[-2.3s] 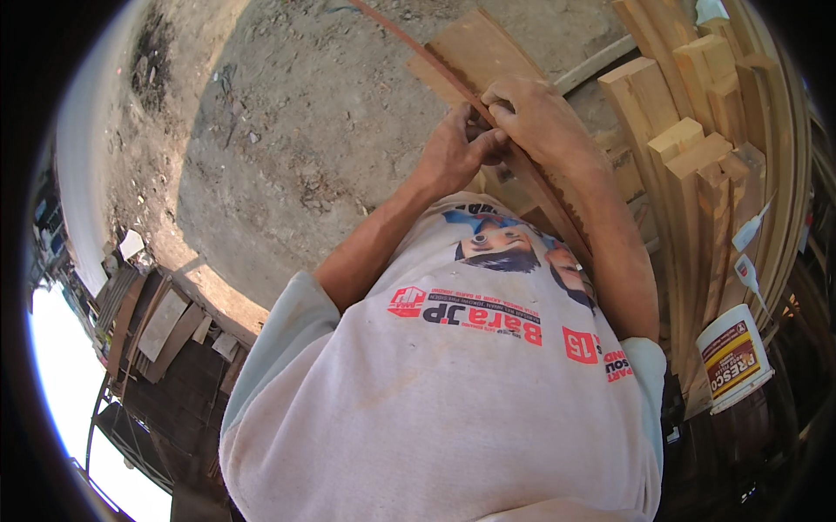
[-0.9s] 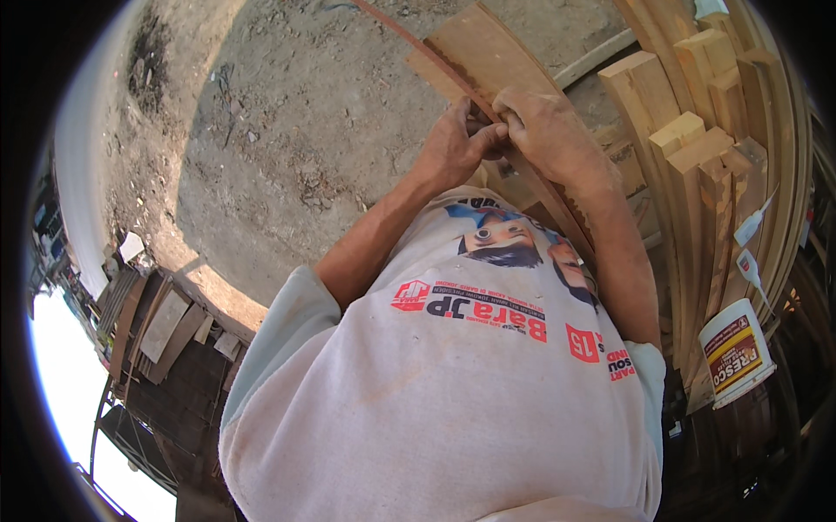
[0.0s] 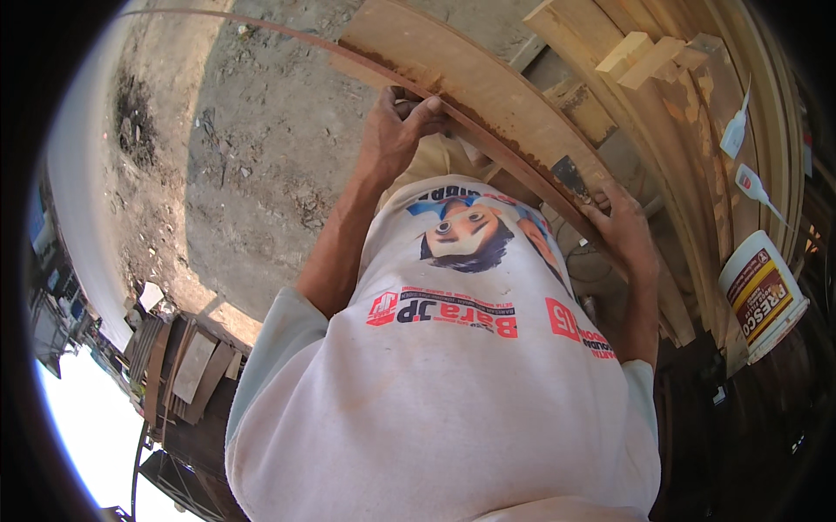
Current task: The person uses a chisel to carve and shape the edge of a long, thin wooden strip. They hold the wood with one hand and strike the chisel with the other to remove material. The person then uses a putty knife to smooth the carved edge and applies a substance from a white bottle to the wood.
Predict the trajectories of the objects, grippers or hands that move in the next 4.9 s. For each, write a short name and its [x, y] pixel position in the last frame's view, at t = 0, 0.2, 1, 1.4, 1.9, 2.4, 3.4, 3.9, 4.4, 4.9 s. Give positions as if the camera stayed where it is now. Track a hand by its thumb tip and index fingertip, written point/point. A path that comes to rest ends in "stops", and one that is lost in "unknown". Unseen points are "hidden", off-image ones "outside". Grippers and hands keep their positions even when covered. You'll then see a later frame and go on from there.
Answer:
metal putty knife: [577, 183] [576, 169] [470, 67] [455, 58] [457, 53] [466, 66] [472, 94] [447, 68] [521, 110] [488, 84]
right hand: [592, 208]/[597, 190] [589, 193]/[593, 177] [502, 59]/[475, 47] [481, 39]/[451, 36] [484, 35]/[460, 28] [493, 51]/[466, 46] [508, 128]/[476, 95] [489, 101]/[456, 71] [562, 136]/[530, 104] [530, 96]/[489, 74]

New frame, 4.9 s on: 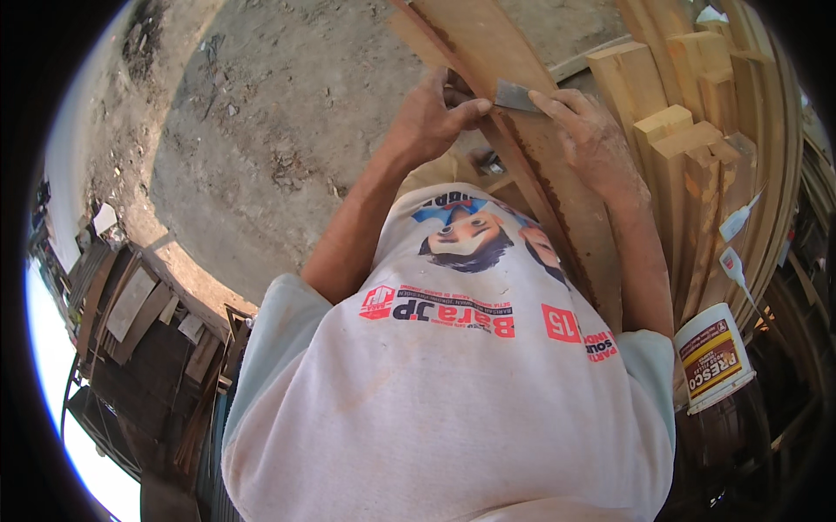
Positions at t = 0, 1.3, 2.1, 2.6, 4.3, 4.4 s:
metal putty knife: [528, 100] [492, 44] [482, 44] [489, 48] [493, 69] [494, 67]
right hand: [564, 126]/[537, 93] [540, 48]/[504, 36] [530, 47]/[497, 37] [524, 59]/[504, 49] [495, 62]/[510, 46] [495, 61]/[510, 45]

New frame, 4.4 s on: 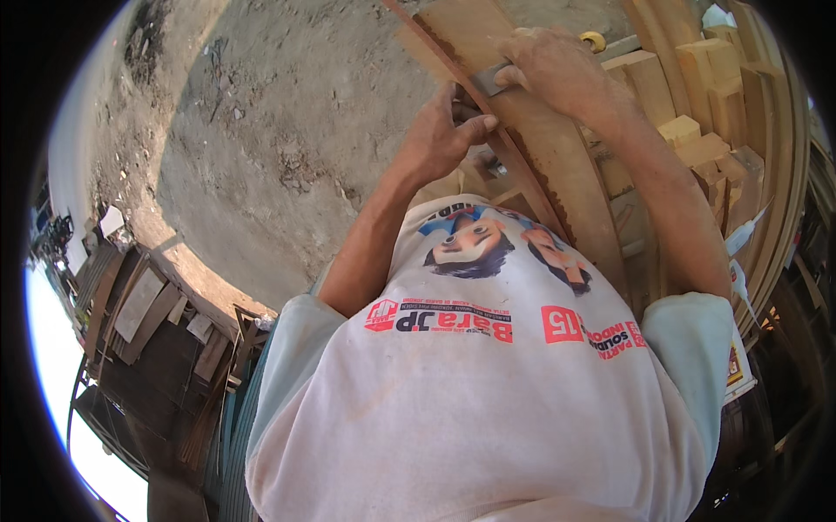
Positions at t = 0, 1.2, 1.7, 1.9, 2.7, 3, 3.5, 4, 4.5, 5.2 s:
metal putty knife: [500, 78] [519, 106] [522, 111] [522, 104] [530, 122] [547, 124] [530, 131] [500, 60] [487, 57] [534, 123]
right hand: [501, 72]/[516, 55] [525, 107]/[538, 88] [528, 116]/[543, 97] [529, 109]/[545, 91] [549, 145]/[526, 113] [567, 152]/[548, 118] [541, 161]/[530, 126] [510, 92]/[498, 60] [498, 88]/[490, 55] [539, 143]/[534, 102]

